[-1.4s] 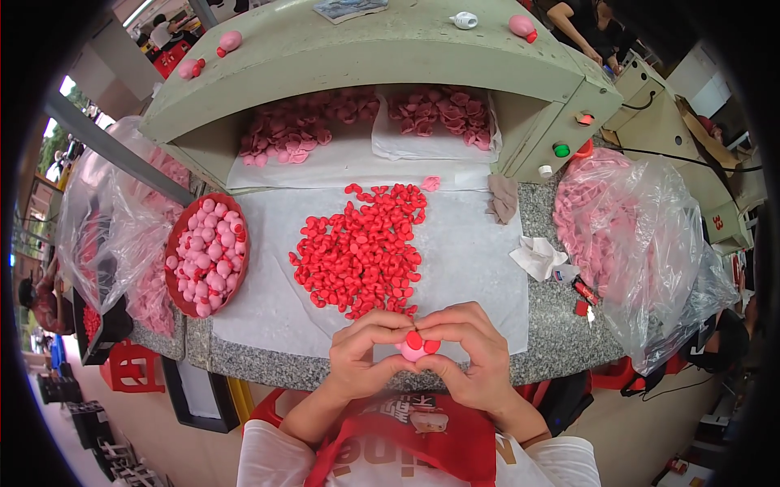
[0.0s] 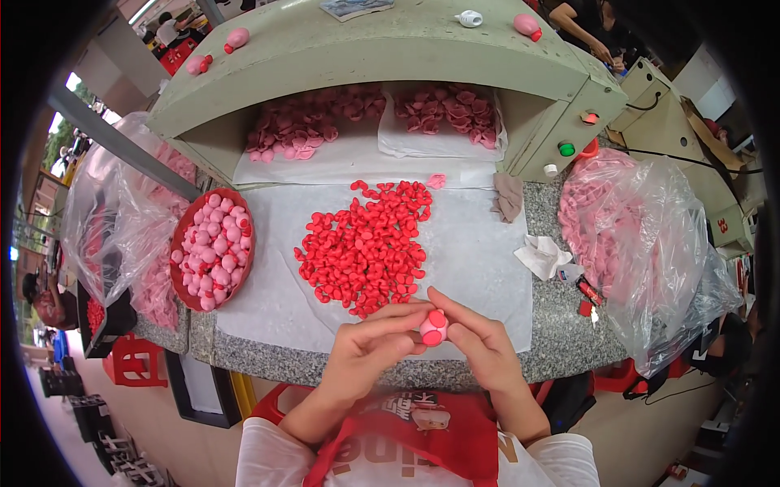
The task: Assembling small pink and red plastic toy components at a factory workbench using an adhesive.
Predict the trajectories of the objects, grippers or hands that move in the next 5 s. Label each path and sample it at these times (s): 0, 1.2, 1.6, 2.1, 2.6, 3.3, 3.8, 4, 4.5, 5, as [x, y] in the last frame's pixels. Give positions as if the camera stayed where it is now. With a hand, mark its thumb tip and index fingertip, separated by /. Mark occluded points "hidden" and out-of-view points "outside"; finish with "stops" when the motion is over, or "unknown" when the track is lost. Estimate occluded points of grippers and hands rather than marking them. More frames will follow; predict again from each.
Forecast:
pink toy figure with red feet: [433, 328] [435, 350] [435, 352] [430, 351] [424, 345] [452, 322] [454, 311] [449, 314] [422, 335] [407, 325]
left hand: [416, 340]/[424, 310] [422, 354]/[420, 339] [425, 354]/[414, 347] [421, 356]/[403, 341] [416, 341]/[406, 328] [444, 343]/[433, 308] [446, 322]/[438, 304] [441, 326]/[432, 309] [423, 336]/[407, 325] [406, 323]/[398, 323]
right hand: [448, 330]/[435, 291] [448, 356]/[418, 334] [446, 358]/[414, 339] [439, 363]/[413, 343] [432, 356]/[413, 332] [463, 329]/[438, 308] [470, 314]/[444, 293] [465, 321]/[440, 296] [434, 347]/[415, 317] [409, 337]/[400, 308]

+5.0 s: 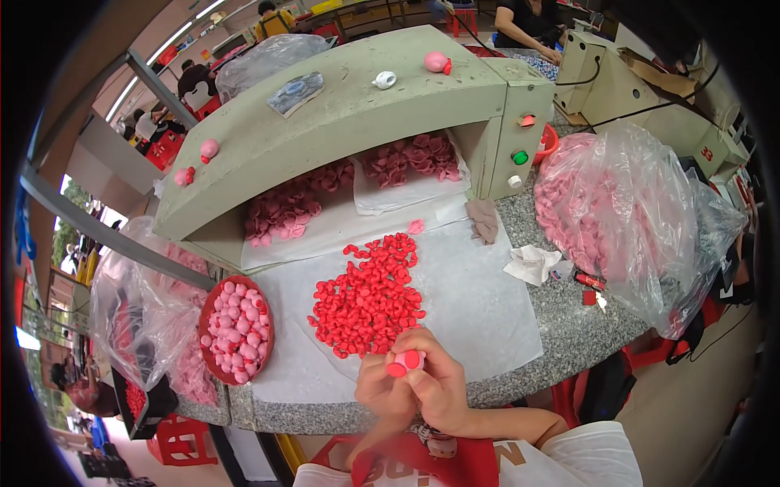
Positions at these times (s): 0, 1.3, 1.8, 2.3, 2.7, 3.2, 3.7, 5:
pink toy figure with red feet: [407, 362] [322, 336] [315, 323] [364, 333] [426, 359] [430, 357] [436, 366] [422, 364]
left hand: [409, 361]/[402, 362] [348, 340]/[338, 330] [330, 329]/[320, 321] [362, 345]/[350, 335] [427, 370]/[409, 353] [429, 368]/[414, 348] [429, 370]/[424, 348] [417, 372]/[418, 344]
right hand: [407, 372]/[396, 349] [319, 349]/[319, 326] [308, 334]/[313, 315] [358, 349]/[357, 325] [422, 378]/[418, 347] [422, 373]/[419, 346] [432, 371]/[432, 353] [440, 362]/[427, 351]

